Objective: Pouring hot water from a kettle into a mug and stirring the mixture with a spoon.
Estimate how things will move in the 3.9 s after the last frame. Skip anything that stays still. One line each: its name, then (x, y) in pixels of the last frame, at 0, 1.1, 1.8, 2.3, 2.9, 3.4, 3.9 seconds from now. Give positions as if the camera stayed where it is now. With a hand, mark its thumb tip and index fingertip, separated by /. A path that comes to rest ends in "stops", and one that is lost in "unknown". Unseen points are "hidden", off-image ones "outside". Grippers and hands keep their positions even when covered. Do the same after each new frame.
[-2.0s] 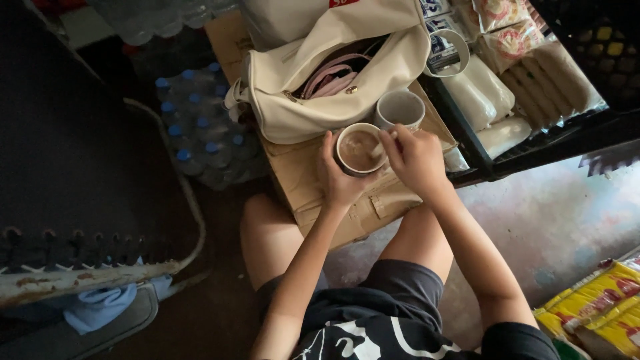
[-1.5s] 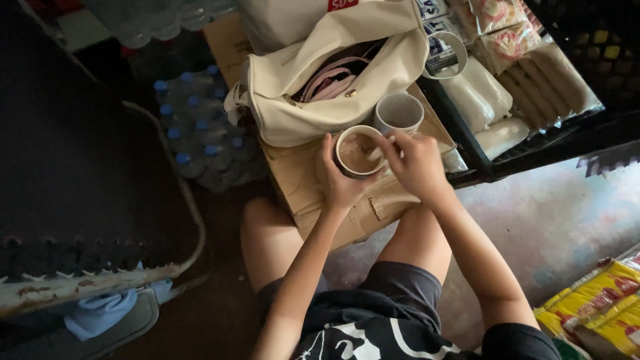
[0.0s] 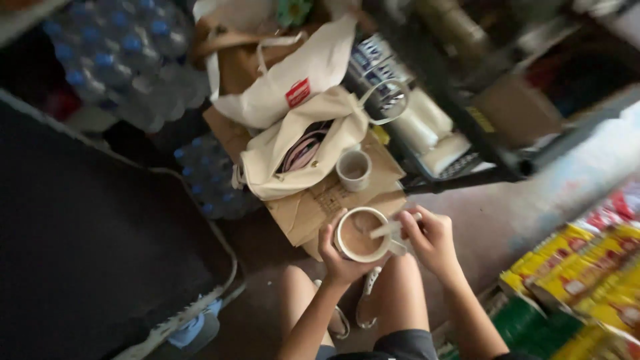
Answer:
dark mug with white interior and handle: (363, 236) outside outside outside outside outside outside
white plastic fork: (392, 226) outside outside outside outside outside outside
left hand: (391, 251)/(326, 223) outside outside outside outside outside outside
right hand: (404, 214)/(397, 223) outside outside outside outside outside outside

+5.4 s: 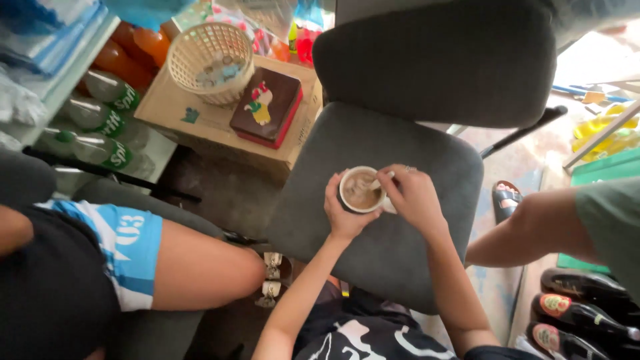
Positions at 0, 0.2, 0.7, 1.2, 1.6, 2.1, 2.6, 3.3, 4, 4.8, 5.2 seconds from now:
dark mug with white interior and handle: (361, 191) (363, 192) (374, 187) (384, 182) (383, 182) (383, 183) (386, 186) (388, 186) stops
white plastic fork: (381, 180) (384, 191) (393, 190) (410, 183) (398, 176) (413, 174) (426, 179) (411, 174) (415, 171) (425, 172) (426, 178)
left hand: (382, 206)/(336, 175) (383, 209)/(338, 179) (391, 204)/(351, 171) (401, 198)/(362, 165) (399, 202)/(362, 168) (400, 200)/(362, 167) (402, 199)/(366, 169) (405, 200)/(369, 170) stops
right hand: (380, 173)/(381, 176) (381, 183)/(384, 190) (394, 185)/(393, 185) (415, 180)/(412, 180) (398, 168)/(403, 176) (432, 156)/(420, 165) (458, 175)/(440, 175) (432, 154)/(419, 164) (439, 151)/(426, 161) (454, 163)/(437, 167) (459, 174)/(440, 174)

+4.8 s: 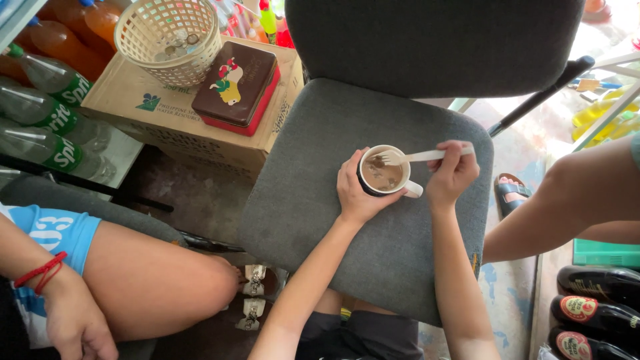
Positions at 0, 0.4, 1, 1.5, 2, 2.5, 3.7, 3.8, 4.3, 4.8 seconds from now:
dark mug with white interior and handle: (383, 171) (383, 172) (361, 181) (275, 219) (229, 243) (232, 241) (299, 226) (303, 226) (315, 215) (321, 216)
white plastic fork: (424, 156) (426, 161) (389, 172) (294, 193) (243, 209) (246, 207) (318, 204) (323, 204) (337, 197) (339, 202)
left hand: (403, 189)/(358, 152) (403, 192)/(359, 153) (382, 205)/(330, 168) (312, 286)/(229, 277) (289, 356)/(250, 348) (287, 349)/(249, 341) (320, 255)/(267, 216) (323, 254)/(272, 217) (333, 252)/(279, 201) (304, 274)/(242, 225)
right hand: (461, 141)/(438, 149) (468, 153)/(443, 157) (400, 174)/(391, 200) (316, 186)/(311, 219) (264, 198)/(279, 234) (269, 195)/(279, 234) (344, 193)/(337, 228) (349, 194)/(341, 228) (366, 189)/(355, 218) (362, 196)/(352, 224)

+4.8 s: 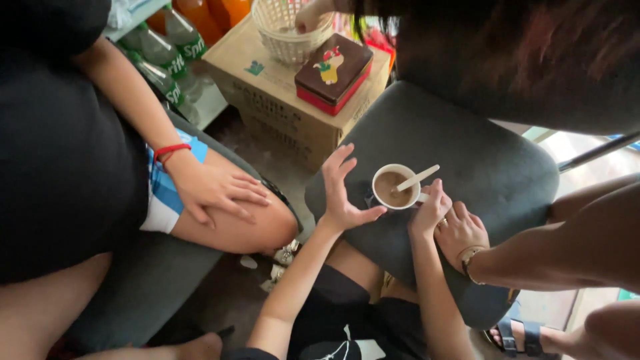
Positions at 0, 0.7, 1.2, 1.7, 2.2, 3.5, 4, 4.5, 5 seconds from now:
dark mug with white interior and handle: (395, 188) (384, 191) stops
white plastic fork: (416, 179) (405, 182) (403, 186) (399, 189) (407, 191) (417, 192) (422, 194) (410, 196) (419, 200)
right hand: (440, 179)/(424, 202) (426, 181)/(414, 206) (411, 197)/(416, 200) (402, 177)/(396, 179) (409, 184)/(406, 188) (456, 180)/(435, 186) (460, 184)/(439, 189) (437, 188)/(420, 192) (457, 194)/(436, 197)

